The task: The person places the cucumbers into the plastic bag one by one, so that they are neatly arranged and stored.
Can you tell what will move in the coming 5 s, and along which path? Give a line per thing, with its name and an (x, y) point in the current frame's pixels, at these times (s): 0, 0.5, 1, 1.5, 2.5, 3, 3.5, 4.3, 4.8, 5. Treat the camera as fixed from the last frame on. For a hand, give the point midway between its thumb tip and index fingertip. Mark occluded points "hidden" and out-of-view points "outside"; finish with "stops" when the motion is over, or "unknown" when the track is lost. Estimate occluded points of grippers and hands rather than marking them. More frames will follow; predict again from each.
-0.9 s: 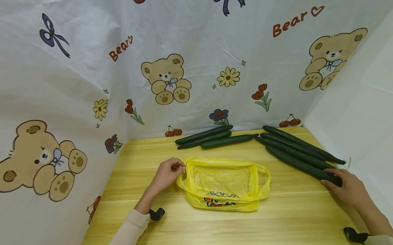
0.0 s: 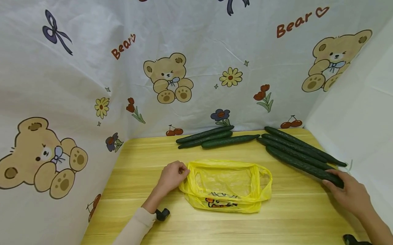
long green cucumber: (309, 169) (302, 165) (280, 168) (257, 169) (225, 175) (225, 175) (221, 179) (222, 178) (228, 175) (232, 172)
right hand: (329, 177) (323, 173) (302, 172) (278, 171) (252, 172) (252, 173) (242, 175) (241, 178) (254, 179) (258, 180)

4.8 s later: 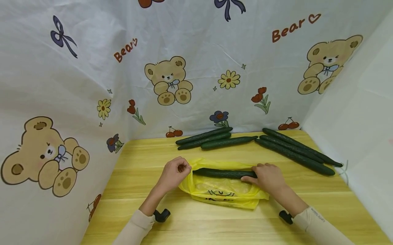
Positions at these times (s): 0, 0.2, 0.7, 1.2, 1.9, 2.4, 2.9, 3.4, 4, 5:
yellow plastic bag: (223, 186) (224, 185) (226, 183) (227, 182) (229, 181) stops
right hand: (252, 179) (256, 180) (259, 176) (263, 173) (266, 169) (291, 166) (313, 164) (318, 165) (317, 165) (320, 161)

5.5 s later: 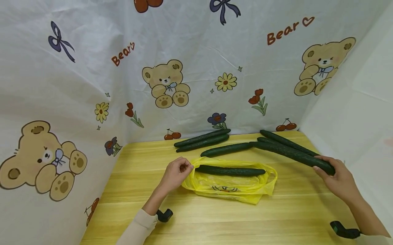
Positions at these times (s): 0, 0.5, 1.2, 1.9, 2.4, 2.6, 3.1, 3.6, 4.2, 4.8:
long green cucumber: (296, 155) (289, 159) (272, 164) (246, 171) (229, 172) (224, 172) (221, 172) (221, 178) (222, 180) (225, 180)
right hand: (319, 163) (312, 166) (298, 169) (273, 172) (256, 172) (252, 172) (246, 172) (244, 176) (244, 180) (250, 172)

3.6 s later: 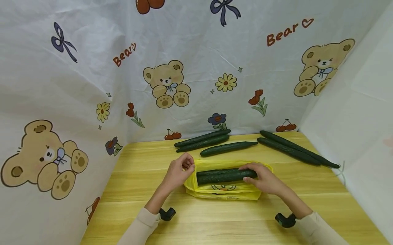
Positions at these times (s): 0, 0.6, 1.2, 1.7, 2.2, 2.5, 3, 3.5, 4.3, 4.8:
left hand: (197, 166) (196, 166) (196, 166) (195, 167) (195, 168) (198, 172) (201, 193) (197, 189) stops
right hand: (244, 176) (244, 180) (249, 172) (274, 162) (305, 156) (310, 158) (307, 158) (304, 161) (309, 159) (307, 161)

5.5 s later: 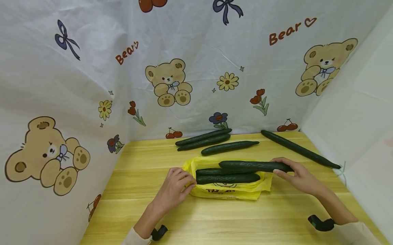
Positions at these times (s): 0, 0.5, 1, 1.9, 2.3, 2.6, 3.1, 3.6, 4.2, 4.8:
long green cucumber: (256, 166) (226, 175) (219, 175) (224, 178) stops
left hand: (198, 187) (199, 186) (199, 180) (197, 180) (197, 181) (197, 181) (200, 183) (201, 164) (206, 164) (202, 159)
right hand: (275, 167) (248, 172) (234, 174) (240, 173) (247, 166) (263, 161) (302, 152) (317, 155) (317, 158) (318, 158)

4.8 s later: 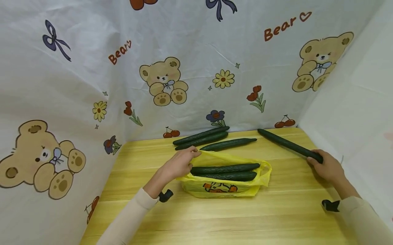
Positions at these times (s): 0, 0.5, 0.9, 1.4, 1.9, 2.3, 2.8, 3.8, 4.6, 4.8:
long green cucumber: (297, 148) (297, 147) (289, 149) (269, 156) (236, 164) (224, 164) (225, 171) (227, 176) stops
right hand: (315, 154) (318, 155) (312, 156) (293, 160) (262, 161) (246, 159) (243, 167) (248, 168) (253, 149) (254, 145)

